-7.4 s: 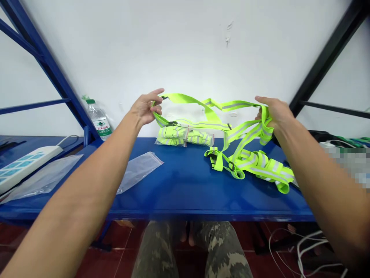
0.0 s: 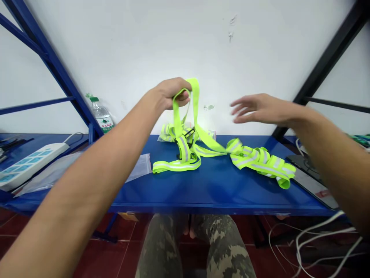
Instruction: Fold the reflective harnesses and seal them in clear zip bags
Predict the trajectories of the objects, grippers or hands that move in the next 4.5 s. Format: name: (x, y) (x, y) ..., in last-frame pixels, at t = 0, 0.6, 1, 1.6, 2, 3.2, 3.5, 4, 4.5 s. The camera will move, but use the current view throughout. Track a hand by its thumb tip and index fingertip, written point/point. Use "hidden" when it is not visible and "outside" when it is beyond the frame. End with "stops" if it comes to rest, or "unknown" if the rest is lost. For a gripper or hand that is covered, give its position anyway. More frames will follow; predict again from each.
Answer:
neon yellow reflective harness with black buckle: (187, 141) (194, 135) (209, 148) (209, 159) (210, 159) (211, 147) (210, 153) (207, 157) (208, 158)
left hand: (192, 93)/(189, 87) (173, 84)/(165, 80) (193, 91)/(195, 87) (183, 161)/(186, 155) (180, 163)/(185, 156) unknown
right hand: (236, 126)/(232, 112) (248, 131)/(250, 128) (242, 113)/(246, 109) (227, 144)/(217, 140) (236, 163)/(222, 158) (231, 100)/(229, 103) (217, 121)/(215, 122) (213, 131)/(213, 132) (212, 132)/(211, 133)

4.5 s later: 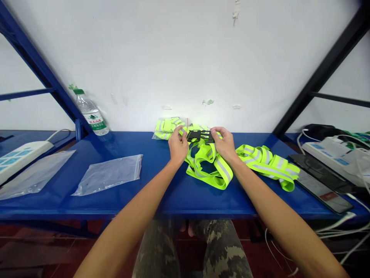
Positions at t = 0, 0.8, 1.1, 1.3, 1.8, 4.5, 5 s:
neon yellow reflective harness with black buckle: (207, 158) (207, 159) (207, 160) (207, 160) (209, 158) (209, 127) (208, 150)
left hand: (186, 133)/(183, 126) (187, 134)/(185, 126) (190, 135)/(187, 127) (190, 134)/(187, 127) (192, 140)/(196, 123) (161, 85)/(161, 87) (202, 141)/(198, 134)

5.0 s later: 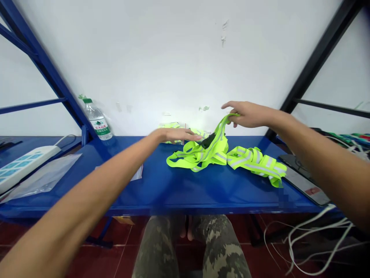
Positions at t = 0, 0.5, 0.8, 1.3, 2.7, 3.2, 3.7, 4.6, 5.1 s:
neon yellow reflective harness with black buckle: (203, 151) (199, 145) (198, 142) (199, 141) (199, 148) (198, 146) (195, 157) (196, 145) (207, 67)
left hand: (197, 142)/(195, 137) (200, 134)/(198, 137) (201, 129)/(198, 126) (186, 134)/(188, 134) (165, 162)/(174, 151) (174, 133)/(173, 137) (188, 134)/(191, 137) (165, 131)/(162, 134) (157, 65)/(162, 70)

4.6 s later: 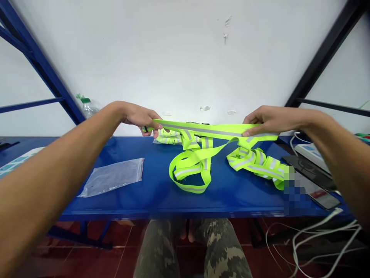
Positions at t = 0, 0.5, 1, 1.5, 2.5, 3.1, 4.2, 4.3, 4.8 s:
neon yellow reflective harness with black buckle: (198, 147) (211, 65) (201, 161) (197, 160) (202, 159) (198, 160) stops
left hand: (167, 132)/(163, 135) (158, 63)/(163, 69) (174, 181)/(180, 162) (216, 179)/(216, 162) (221, 172)/(212, 161) (214, 178)/(210, 162) (202, 177)/(200, 170) (203, 175)/(201, 168) (182, 184)/(182, 158)
right hand: (243, 137)/(250, 136) (270, 59)/(276, 53) (241, 171)/(234, 167) (238, 182)/(234, 177) (218, 162)/(219, 162) (219, 168)/(210, 158) (211, 173)/(204, 165) (210, 172)/(202, 164) (207, 174)/(198, 167)

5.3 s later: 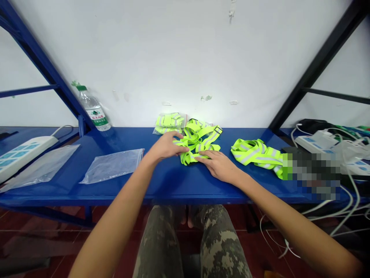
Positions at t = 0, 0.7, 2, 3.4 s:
left hand: (190, 150)/(184, 140) (208, 162)/(206, 151) (209, 166)/(212, 157) (204, 160)/(211, 150)
right hand: (207, 163)/(195, 159) (211, 161)/(203, 160) (207, 166)/(203, 152) (210, 164)/(207, 149)

